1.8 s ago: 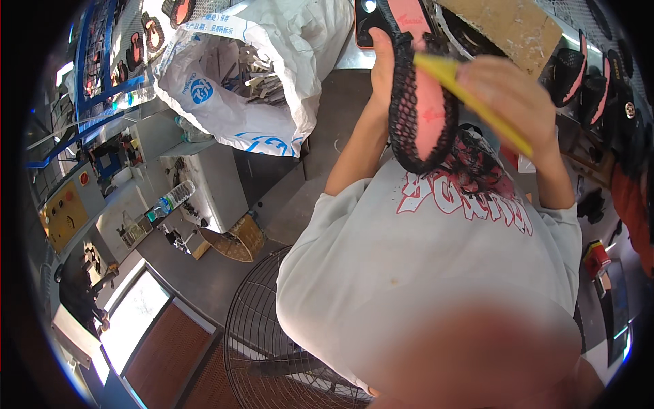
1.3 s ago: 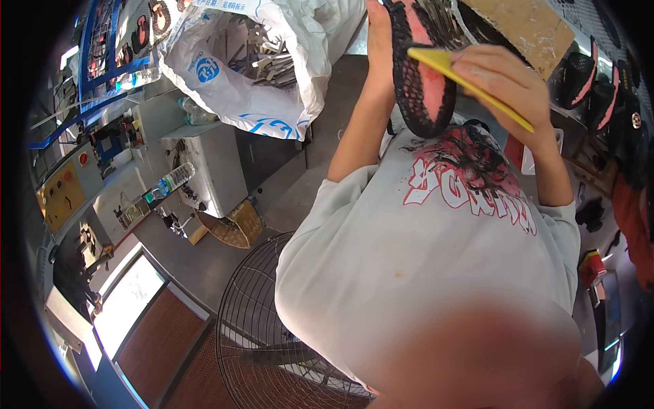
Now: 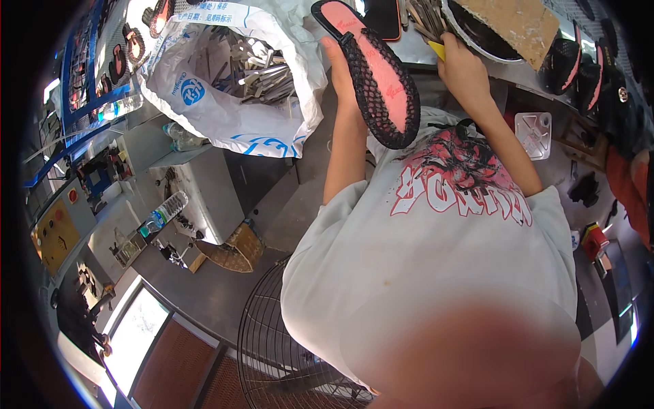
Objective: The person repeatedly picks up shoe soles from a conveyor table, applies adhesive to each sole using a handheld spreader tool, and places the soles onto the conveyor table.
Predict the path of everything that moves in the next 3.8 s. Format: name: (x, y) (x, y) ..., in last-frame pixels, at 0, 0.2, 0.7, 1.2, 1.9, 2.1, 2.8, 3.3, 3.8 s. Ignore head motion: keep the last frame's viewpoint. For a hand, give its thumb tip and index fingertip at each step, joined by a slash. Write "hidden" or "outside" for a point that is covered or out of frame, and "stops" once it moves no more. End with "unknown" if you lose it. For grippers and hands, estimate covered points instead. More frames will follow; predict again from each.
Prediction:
yellow glue spreader: (438, 50) (440, 50) (494, 64) (465, 85) (477, 93) (532, 102) (561, 179) hidden hidden
black mesh shoe with pink sole: (374, 74) (371, 72) (392, 63) (418, 69) (399, 70) (374, 43) outside outside outside
flat metal shank strip: hidden hidden (438, 42) (428, 38) (419, 45) (371, 15) hidden hidden hidden
left hand: (314, 43)/(365, 33) (311, 43)/(360, 30) (332, 34)/(390, 30) (374, 36)/(422, 34) (346, 43)/(397, 34) (319, 8)/outside unknown
right hand: (441, 56)/(447, 43) (443, 57)/(448, 45) (456, 60)/(464, 57) (446, 65)/(446, 41) (456, 80)/(446, 56) (515, 77)/(515, 73) (561, 168)/(560, 171) unknown

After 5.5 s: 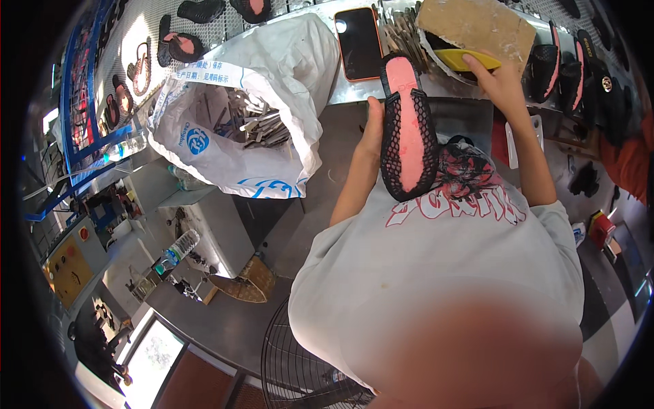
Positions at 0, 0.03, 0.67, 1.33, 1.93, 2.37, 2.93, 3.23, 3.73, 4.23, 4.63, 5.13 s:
yellow glue spreader: (466, 59) (468, 58) (479, 58) (464, 116) (478, 60) (475, 127) (439, 98) (446, 95) (441, 87) (479, 108) (466, 96) (486, 115)
black mesh shoe with pink sole: (408, 128) (408, 127) (411, 88) (400, 80) (409, 89) (369, 91) (361, 102) (362, 102) (364, 102) (373, 98) (401, 95) (387, 87)
flat metal shank strip: hidden hidden hidden hidden hidden hidden hidden hidden hidden (438, 87) (406, 64) (388, 70)
left hand: (364, 96)/(418, 102) (364, 96)/(419, 102) (367, 41)/(418, 49) (356, 32)/(396, 36) (366, 43)/(400, 46) (316, 65)/(357, 54) (312, 75)/(342, 60) unknown
right hand: (466, 60)/(467, 57) (468, 57)/(467, 59) (489, 50)/(476, 47) (468, 130)/(462, 112) (478, 70)/(472, 61) (478, 135)/(464, 120) (439, 104)/(429, 74) (440, 98)/(443, 79) (437, 91)/(445, 81) (463, 102)/(461, 93) (439, 87)/(431, 71) (456, 112)/(459, 72)

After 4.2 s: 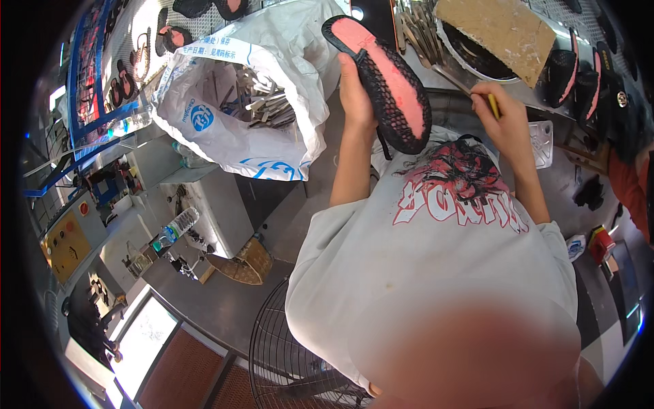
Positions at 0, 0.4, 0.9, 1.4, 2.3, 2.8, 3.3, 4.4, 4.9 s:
yellow glue spreader: (494, 105) (482, 91) (501, 112) (533, 114) (572, 24) hidden hidden (540, 107) (549, 81)
black mesh shoe with pink sole: (385, 85) (416, 84) (402, 75) (490, 48) outside outside outside outside hidden
black mesh shoe with pink sole: hidden hidden hidden hidden hidden hidden hidden (462, 48) (394, 92)
flat metal shank strip: (453, 80) (422, 52) (403, 58) hidden hidden hidden hidden hidden hidden
left hand: (337, 56)/(374, 45) (374, 58)/(421, 57) (355, 65)/(388, 38) (414, 33)/(444, 23) (416, 105)/(404, 105) (419, 110)/(406, 106) (420, 111)/(406, 106) (425, 51)/(426, 29) (316, 85)/(368, 47)
right hand: (478, 97)/(477, 88) (454, 79)/(447, 61) (471, 106)/(477, 65) (509, 123)/(516, 71) outside/(548, 1) outside unknown

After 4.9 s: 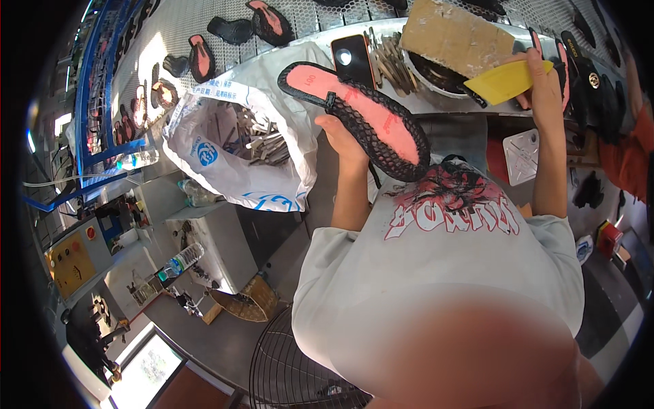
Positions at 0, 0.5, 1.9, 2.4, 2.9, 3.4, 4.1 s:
yellow glue spreader: (506, 82) (451, 76) (459, 104) (460, 152) (424, 114) (464, 123) (463, 133)
black mesh shoe with pink sole: (366, 118) (358, 125) (394, 111) (362, 125) (358, 133) (369, 125) (396, 117)
flat metal shank strip: hidden hidden hidden hidden hidden (432, 102) (407, 106)
left hand: (305, 122)/(347, 84) (308, 122)/(343, 95) (350, 73)/(380, 67) (314, 100)/(349, 87) (310, 109)/(343, 95) (322, 103)/(355, 92) (365, 104)/(395, 87)
right hand: (524, 55)/(497, 66) (453, 73)/(452, 71) (460, 122)/(450, 112) (458, 156)/(445, 142) (429, 117)/(426, 97) (449, 122)/(448, 109) (442, 131)/(428, 107)

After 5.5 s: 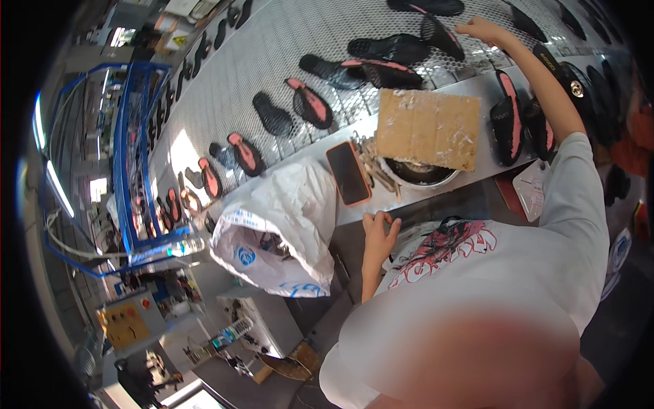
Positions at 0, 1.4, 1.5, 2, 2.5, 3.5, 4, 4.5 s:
yellow glue spreader: hidden (516, 23) (500, 99) (439, 240) (436, 164) (408, 187) (420, 266) (417, 249)
black mesh shoe with pink sole: (526, 22) (471, 27) (436, 92) (379, 209) (366, 222) (380, 210) (379, 195) (373, 211)
left hand: (397, 221)/(388, 222) (397, 209)/(394, 198) (392, 190)/(392, 172) (363, 200)/(377, 195) (324, 220)/(343, 198) (331, 194)/(372, 176) (338, 173)/(362, 164) (338, 186)/(361, 189)
right hand: (456, 26)/(468, 32) (497, 32)/(499, 32) (476, 110)/(479, 102) (421, 240)/(418, 228) (438, 165)/(439, 158) (413, 187)/(408, 178) (423, 267)/(410, 255) (423, 244)/(407, 238)

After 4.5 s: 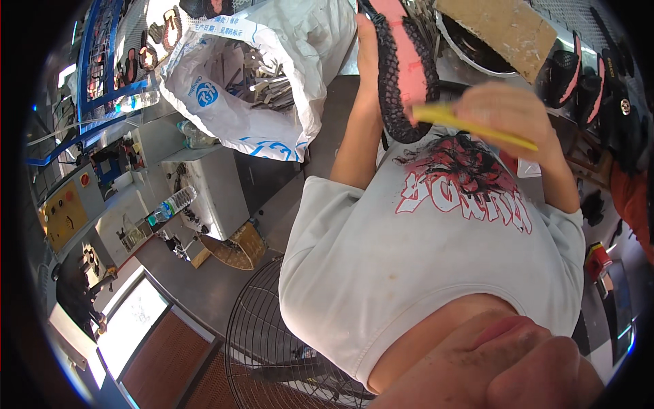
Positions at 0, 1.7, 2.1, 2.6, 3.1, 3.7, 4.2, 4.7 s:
yellow glue spreader: (473, 125) (495, 82) (466, 108) (503, 110) (573, 31) (595, 21) hidden hidden
black mesh shoe with pink sole: (404, 66) (408, 70) (414, 66) (448, 39) outside outside stops
flat metal shank strip: hidden (431, 45) (423, 60) (458, 30) hidden hidden hidden hidden
left hand: (372, 18)/(404, 32) (373, 59)/(410, 41) (381, 57)/(424, 48) (430, 36)/(446, 18) (413, 93)/(400, 93) (418, 110)/(405, 97) (418, 113)/(402, 100) (446, 93)/(437, 78)
right hand: (480, 123)/(469, 103) (471, 65)/(467, 53) (456, 102)/(444, 77) (478, 128)/(493, 70) outside unknown

